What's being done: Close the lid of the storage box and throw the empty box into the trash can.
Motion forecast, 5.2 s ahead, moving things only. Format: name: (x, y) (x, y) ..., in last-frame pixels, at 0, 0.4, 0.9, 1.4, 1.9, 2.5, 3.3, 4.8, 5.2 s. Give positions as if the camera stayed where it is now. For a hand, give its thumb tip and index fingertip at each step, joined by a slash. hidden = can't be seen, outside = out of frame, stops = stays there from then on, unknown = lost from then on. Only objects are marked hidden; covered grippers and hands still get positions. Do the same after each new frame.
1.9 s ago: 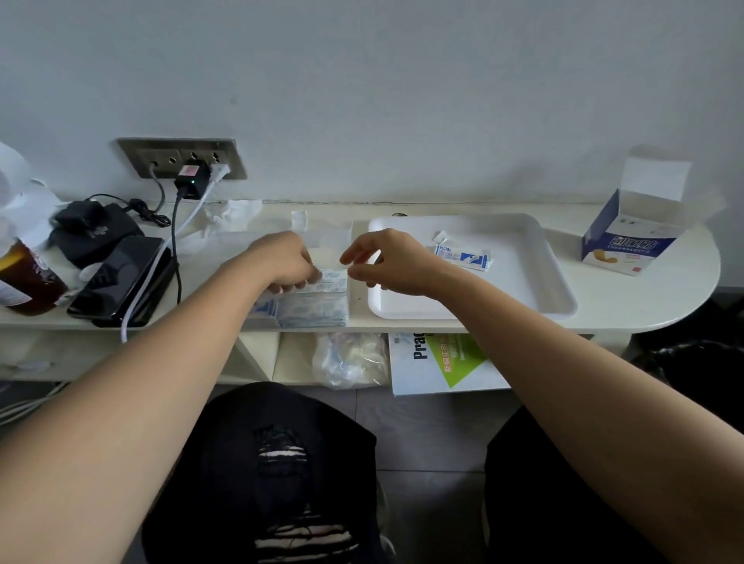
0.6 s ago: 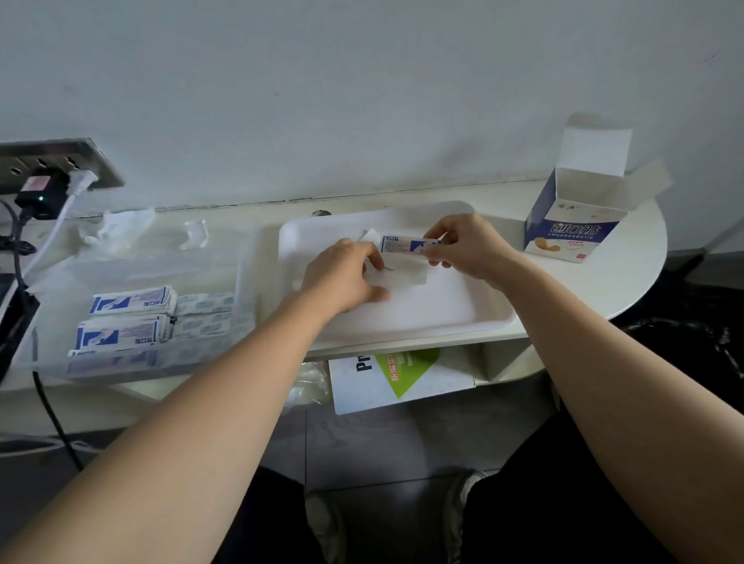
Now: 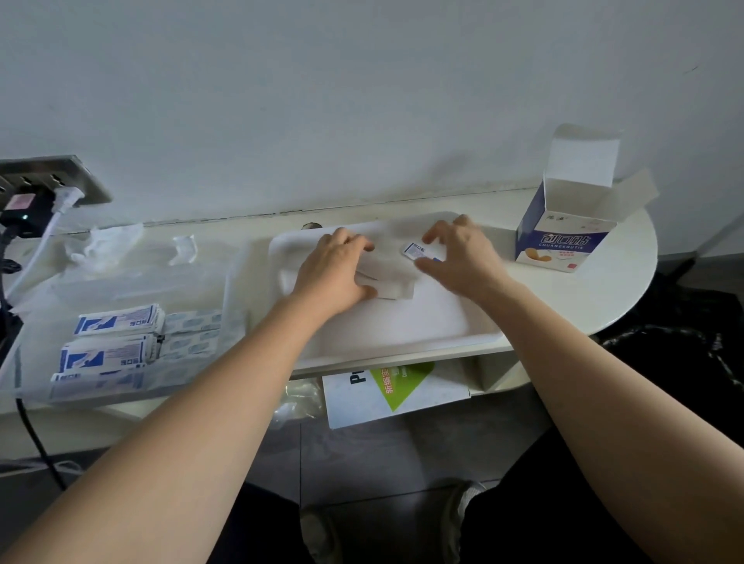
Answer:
blue and white wrapped bandage: (418, 254) hidden hidden hidden hidden hidden hidden hidden (423, 274)
bunch of blue and white bandages: (385, 280) (388, 276) (386, 282) (381, 278) (366, 309) (364, 306) (322, 283) (112, 283) (56, 288)
pale patterned wrapped bandage: hidden hidden hidden hidden (369, 306) (356, 293) (334, 273) (210, 256) (157, 308)
left hand: (376, 287)/(371, 244) (386, 290)/(380, 254) (385, 290)/(375, 266) (391, 274)/(376, 280) (372, 308)/(369, 304) (356, 312)/(353, 302) (324, 284)/(326, 277) (103, 278)/(110, 271) (37, 287)/(57, 262)
right hand: (419, 259)/(427, 240) (390, 297)/(401, 261) (390, 299)/(393, 271) (390, 276)/(392, 274) (383, 296)/(380, 291) (379, 287)/(382, 288) (353, 271)/(357, 277) (250, 267)/(251, 262) (193, 296)/(177, 290)

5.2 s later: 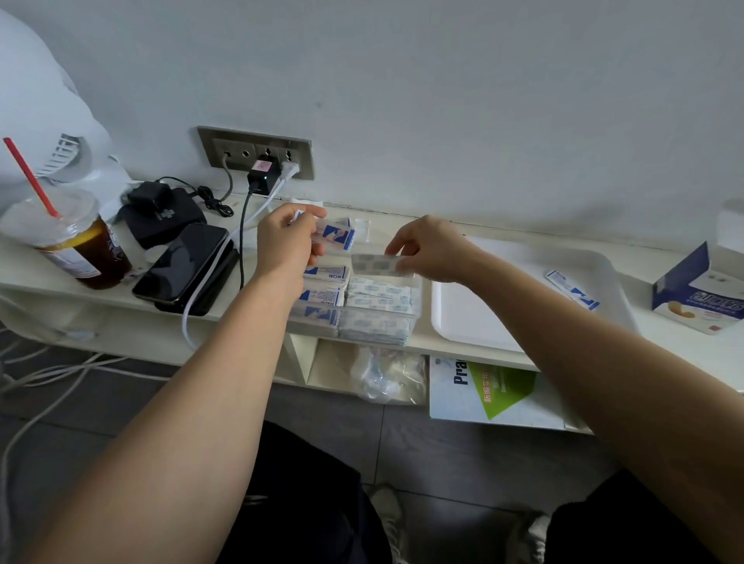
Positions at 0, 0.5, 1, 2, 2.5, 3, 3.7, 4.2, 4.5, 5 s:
blue and white wrapped bandage: (572, 290) (572, 290) (572, 290) (572, 290) (584, 316) (558, 303) (543, 298) (481, 258) (370, 252) (314, 284)
bunch of blue and white bandages: (328, 231) (343, 239) (391, 236) (555, 294) (562, 295) (541, 301) (532, 296) (474, 254) (365, 249) (313, 284)
pale patterned wrapped bandage: (381, 265) (367, 288) (382, 293) stops
left hand: (306, 228)/(323, 214) (322, 231)/(340, 222) (366, 222)/(385, 221) (542, 281)/(556, 266) (557, 304)/(554, 284) (531, 301)/(528, 292) (520, 299)/(523, 294) (460, 242)/(462, 244) (349, 240)/(354, 233) (278, 254)/(277, 256)
right hand: (399, 265)/(385, 257) (390, 284)/(382, 282) (438, 212)/(417, 221) (577, 305)/(578, 286) (568, 307)/(568, 287) (561, 308)/(561, 301) (555, 306)/(550, 304) (510, 261)/(505, 256) (398, 248)/(395, 243) (344, 284)/(345, 280)

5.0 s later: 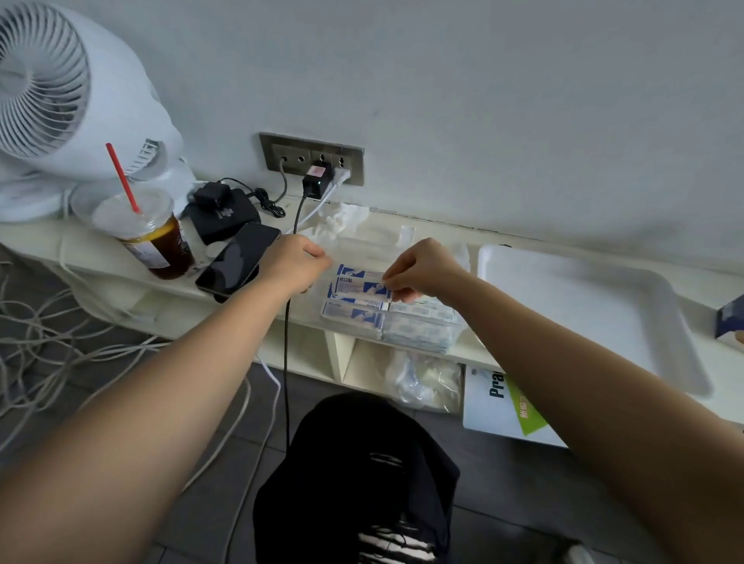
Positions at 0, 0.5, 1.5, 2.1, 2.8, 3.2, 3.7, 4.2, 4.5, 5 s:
clear plastic storage box lid: (389, 245) (389, 245) (410, 214) (398, 277) (395, 273) (400, 272) (400, 271) (395, 267) (389, 264) (389, 264)
left hand: (329, 257)/(328, 258) (333, 255)/(332, 254) (323, 254)/(330, 269) (352, 269)/(339, 279) (377, 281)/(389, 326) (400, 322)/(401, 274) (393, 315)/(392, 274) (397, 320)/(394, 274) (399, 312)/(398, 265) (592, 304)/(589, 295)
right hand: (390, 289)/(391, 286) (401, 248)/(406, 252) (495, 246)/(480, 217) (445, 298)/(436, 274) (430, 322)/(414, 269) (431, 323)/(415, 271) (432, 323)/(416, 270) (426, 319)/(417, 269) (426, 315)/(415, 263) (621, 317)/(604, 310)

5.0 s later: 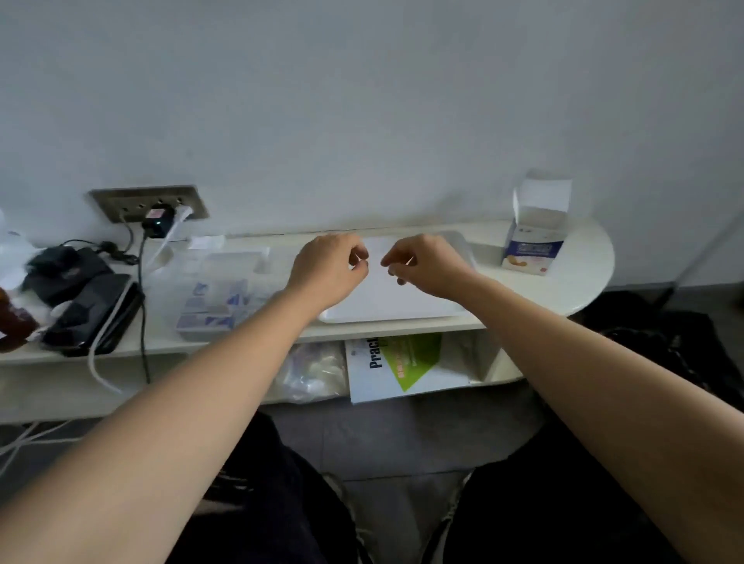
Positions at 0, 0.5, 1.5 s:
blue and white cardboard box: (535, 241) (529, 239) (657, 337)
left hand: (364, 260)/(366, 254) (515, 258)/(496, 235) (622, 315)/(616, 320)
right hand: (394, 264)/(385, 263) (548, 251)/(548, 229) (706, 309)/(693, 312)

